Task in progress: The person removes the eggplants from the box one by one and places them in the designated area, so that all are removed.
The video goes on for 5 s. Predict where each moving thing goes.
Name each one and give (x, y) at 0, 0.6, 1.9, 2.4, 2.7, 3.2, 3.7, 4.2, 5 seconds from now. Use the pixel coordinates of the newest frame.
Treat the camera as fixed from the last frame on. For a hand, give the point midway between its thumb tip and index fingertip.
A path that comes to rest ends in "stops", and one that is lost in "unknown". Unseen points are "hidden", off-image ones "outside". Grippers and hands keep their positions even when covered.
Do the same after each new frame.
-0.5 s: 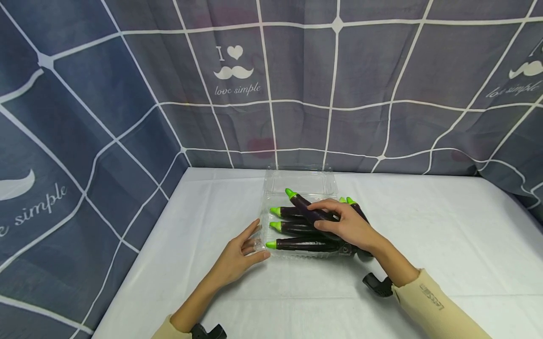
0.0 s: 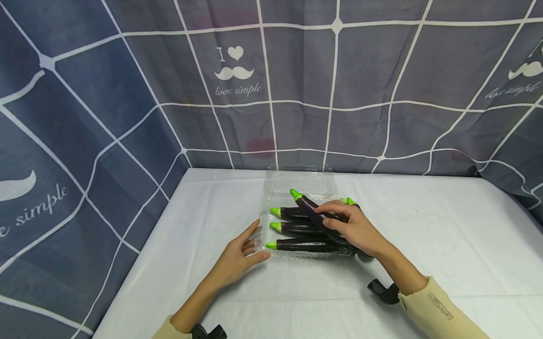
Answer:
dark purple eggplant with green stem: (316, 215) (333, 211) (385, 227) (385, 229) (380, 230) stops
right hand: (317, 218) (332, 215) (381, 223) stops

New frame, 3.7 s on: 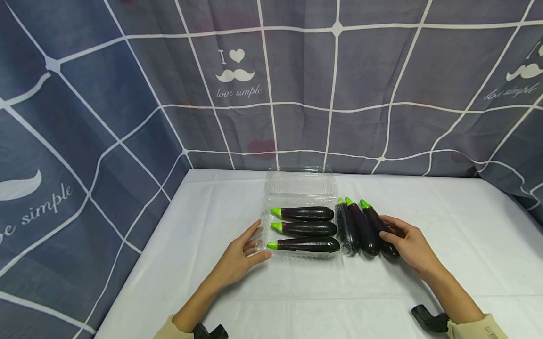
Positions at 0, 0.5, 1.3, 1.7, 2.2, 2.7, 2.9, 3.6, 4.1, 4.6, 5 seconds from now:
right hand: (380, 225) (379, 224) (381, 224) (384, 223) (387, 218) (367, 219) (358, 222) (331, 221) (311, 213) (302, 209) (299, 211)

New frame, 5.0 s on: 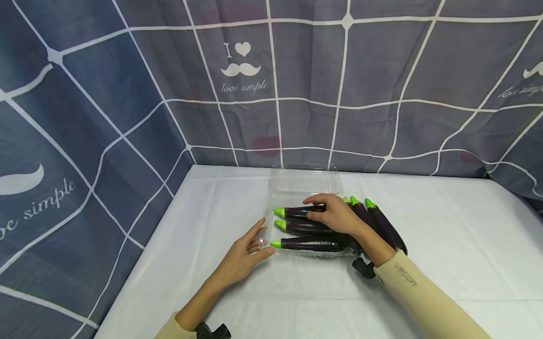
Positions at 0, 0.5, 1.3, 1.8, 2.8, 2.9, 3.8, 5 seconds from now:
dark purple eggplant with green stem: (306, 212) (305, 213) (305, 212) (303, 206) (308, 203) (309, 203) (317, 206) (366, 210)
right hand: (304, 210) (301, 212) (301, 210) (300, 205) (303, 201) (303, 201) (315, 205) (366, 208)

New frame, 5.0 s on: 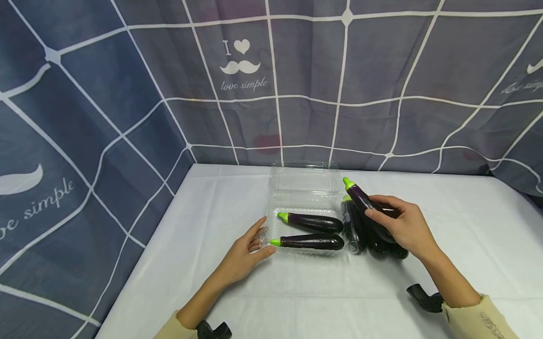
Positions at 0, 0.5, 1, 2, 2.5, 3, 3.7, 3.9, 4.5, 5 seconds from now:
dark purple eggplant with green stem: (367, 209) (388, 211) (408, 218) (402, 221) (405, 225) stops
right hand: (368, 206) (388, 207) (407, 212) (400, 213) (403, 217) (403, 221) (404, 218) (403, 218) (406, 216) (392, 214)

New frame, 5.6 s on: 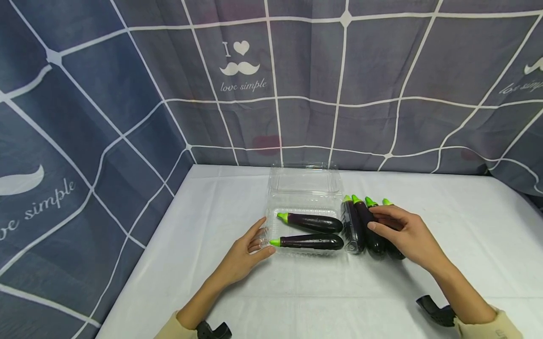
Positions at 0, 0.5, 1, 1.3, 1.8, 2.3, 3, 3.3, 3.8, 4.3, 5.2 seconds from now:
right hand: (369, 219) (349, 223) (328, 226) (318, 226) (301, 218) (300, 217) (301, 221) (301, 221) (301, 218) stops

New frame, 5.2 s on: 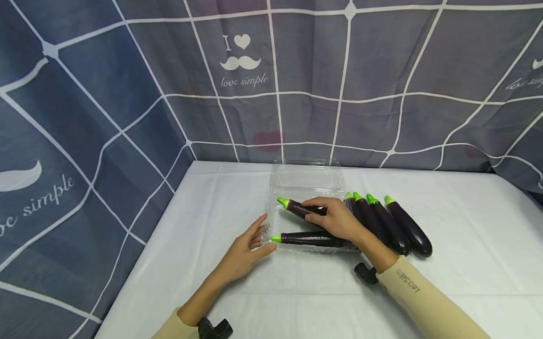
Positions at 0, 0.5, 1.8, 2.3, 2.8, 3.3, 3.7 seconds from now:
dark purple eggplant with green stem: (310, 214) (309, 212) (326, 209) (339, 210) (352, 211) (372, 216) (393, 219)
right hand: (302, 212) (302, 211) (322, 204) (335, 206) (348, 205) (371, 210) (391, 212)

